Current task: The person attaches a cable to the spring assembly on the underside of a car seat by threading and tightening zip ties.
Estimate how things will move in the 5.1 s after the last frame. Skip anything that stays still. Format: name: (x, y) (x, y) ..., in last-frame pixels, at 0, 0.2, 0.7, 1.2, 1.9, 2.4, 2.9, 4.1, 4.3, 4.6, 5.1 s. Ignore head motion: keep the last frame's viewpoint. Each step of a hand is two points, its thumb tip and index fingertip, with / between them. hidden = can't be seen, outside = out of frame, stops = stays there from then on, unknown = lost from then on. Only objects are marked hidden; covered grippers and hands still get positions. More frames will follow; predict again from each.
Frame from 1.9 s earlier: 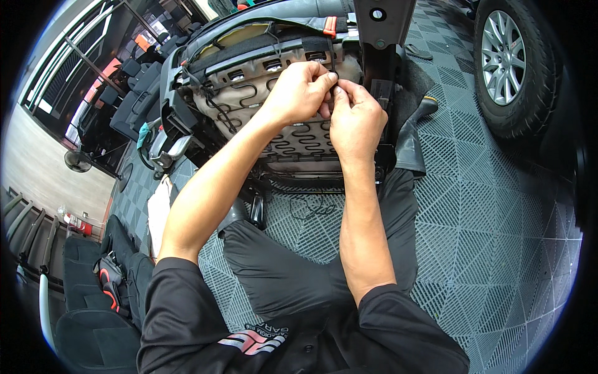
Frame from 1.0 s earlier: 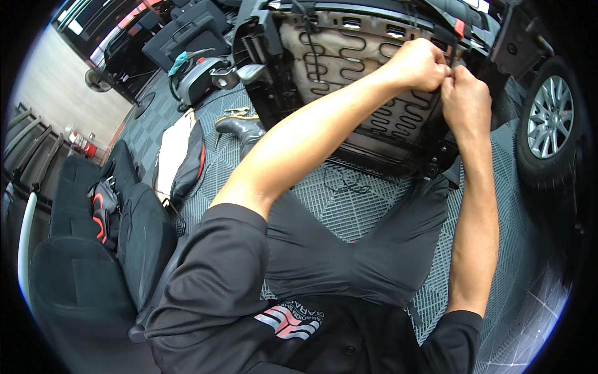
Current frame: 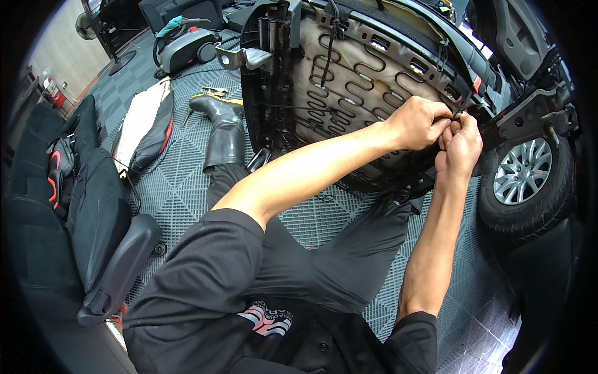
black elastic cord: (325, 197) (325, 197) (325, 197) (313, 189) (404, 132) (450, 68) (442, 74) (384, 98) (349, 112) (330, 137) (377, 98)
left hand: (447, 124)/(449, 119) (440, 127)/(436, 122) (435, 43)/(432, 39) (433, 98)/(413, 87) (421, 89)/(424, 79) (427, 69)/(440, 70) (432, 67)/(430, 71) (325, 82)/(347, 96) (289, 103)/(308, 120) (289, 135)/(299, 152) (298, 85)/(293, 61)
right hand: (463, 112)/(457, 120) (465, 112)/(457, 117) (403, 166)/(399, 167) (322, 178)/(324, 177) (418, 125)/(407, 142) (465, 49)/(456, 68) (478, 24)/(471, 39) (408, 99)/(411, 87) (366, 116)/(364, 101) (348, 145)/(352, 139) (348, 125)/(350, 122)

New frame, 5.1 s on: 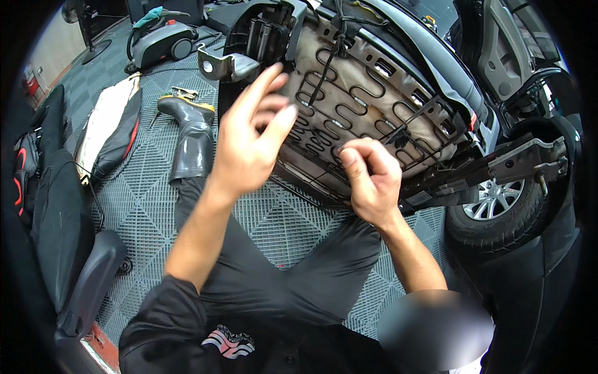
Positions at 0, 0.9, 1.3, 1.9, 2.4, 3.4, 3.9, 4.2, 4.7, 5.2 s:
black elastic cord: (388, 138) (387, 58) (366, 52) (362, 59) (354, 52) (299, 119) (346, 122) (356, 130) (357, 127) (347, 120)
left hand: (290, 106)/(284, 75) (378, 43)/(369, 43) (361, 61)/(358, 50) (344, 73)/(356, 59) (351, 60)/(353, 52) (263, 114)/(260, 102) (285, 141)/(284, 138) (276, 141)/(276, 138) (412, 63)/(422, 38) (418, 66)/(421, 58)
right hand: (339, 154)/(341, 151) (390, 59)/(378, 55) (368, 47)/(367, 43) (366, 53)/(346, 52) (366, 40)/(354, 69) (317, 126)/(310, 105) (309, 161)/(314, 159) (304, 161)/(309, 160) (283, 171)/(294, 170) (288, 169)/(297, 170)

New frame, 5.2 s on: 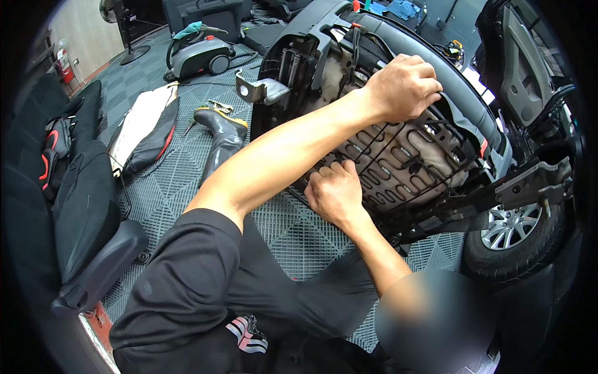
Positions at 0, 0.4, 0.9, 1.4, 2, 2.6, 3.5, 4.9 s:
black elastic cord: (369, 147) (378, 151) (380, 153) (386, 156) (340, 192) (357, 175) (381, 157) (375, 161)
left hand: (434, 98)/(437, 90) (356, 88)/(345, 51) (342, 121)/(340, 109) (301, 170)/(305, 170) (307, 186)/(311, 186) (346, 167)/(349, 160) (351, 160)/(344, 143) (365, 155)/(362, 161)
right hand: (312, 187)/(321, 189) (323, 193)/(332, 196) (335, 196)/(344, 201) (343, 187)/(350, 189) (347, 192)/(354, 195) (357, 179)/(363, 185) (374, 162)/(378, 169) (370, 167)/(377, 176)

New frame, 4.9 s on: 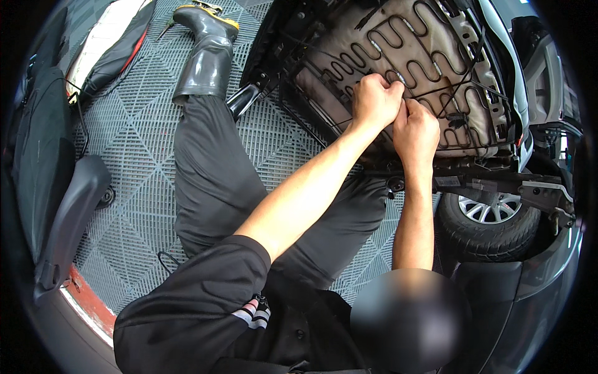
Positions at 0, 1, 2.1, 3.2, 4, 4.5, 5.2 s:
black elastic cord: (407, 98) (400, 97) (371, 99) (394, 95) (400, 95) (410, 103) (404, 97)
left hand: (397, 87)/(388, 92) (392, 91)/(392, 93) (364, 91)/(367, 100) (381, 88)/(385, 85) (392, 91)/(392, 94) (372, 30)/(348, 9) (358, 65)/(358, 64)
right hand: (402, 102)/(406, 114) (394, 103)/(396, 114) (375, 106)/(380, 105) (402, 95)/(406, 95) (394, 97)/(398, 96) (404, 107)/(407, 108) (407, 98)/(411, 101)

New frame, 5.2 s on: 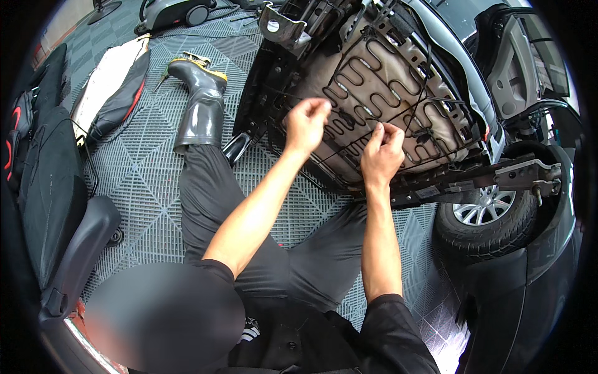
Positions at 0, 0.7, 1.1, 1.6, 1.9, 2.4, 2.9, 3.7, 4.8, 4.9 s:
black elastic cord: (374, 126) (363, 121) (365, 121) (364, 121) (354, 130) (347, 118) (339, 124) (356, 96) (364, 101) (363, 107)
left hand: (330, 105)/(331, 104) (357, 122)/(361, 118) (361, 124)/(360, 121) (361, 120)/(361, 121) (336, 122)/(341, 120) (319, 139)/(315, 140) (316, 148)/(311, 150) (459, 89)/(459, 83) (439, 79)/(443, 62) (405, 65)/(410, 58)
right hand: (377, 126)/(381, 128) (364, 125)/(367, 120) (366, 129)/(369, 120) (362, 130)/(366, 126) (359, 152)/(362, 130) (350, 160)/(351, 152) (348, 115)/(336, 111) (337, 114)/(330, 121) (307, 130)/(315, 140) (321, 136)/(326, 148)

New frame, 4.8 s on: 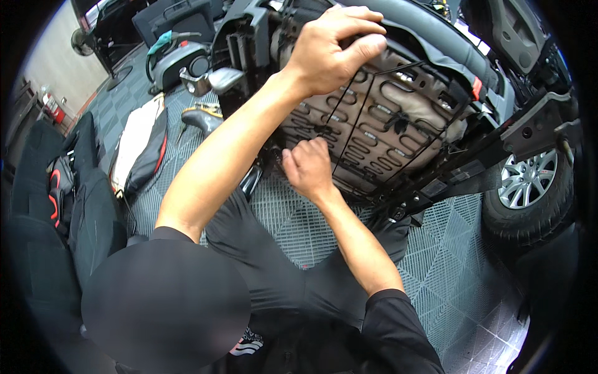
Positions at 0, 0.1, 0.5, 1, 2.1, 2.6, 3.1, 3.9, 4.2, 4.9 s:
black elastic cord: (336, 108) (334, 115) (332, 133) (318, 123) (334, 118) stops
left hand: (377, 50)/(377, 29) (335, 55)/(341, 45) (317, 121)/(318, 113) (261, 120)/(270, 113) (325, 116)/(325, 111) (323, 116)/(323, 110) (324, 114)/(323, 109) (325, 112)/(325, 107) (325, 116)/(323, 109) (323, 117)/(325, 109)
right hand: (286, 155)/(297, 162) (299, 158)/(308, 167) (311, 163)/(314, 173) (270, 140)/(277, 146) (355, 143)/(359, 145) (328, 128)/(334, 122) (336, 117)/(339, 119) (329, 131)/(331, 113) (334, 132)/(334, 114) (328, 121)/(334, 114)

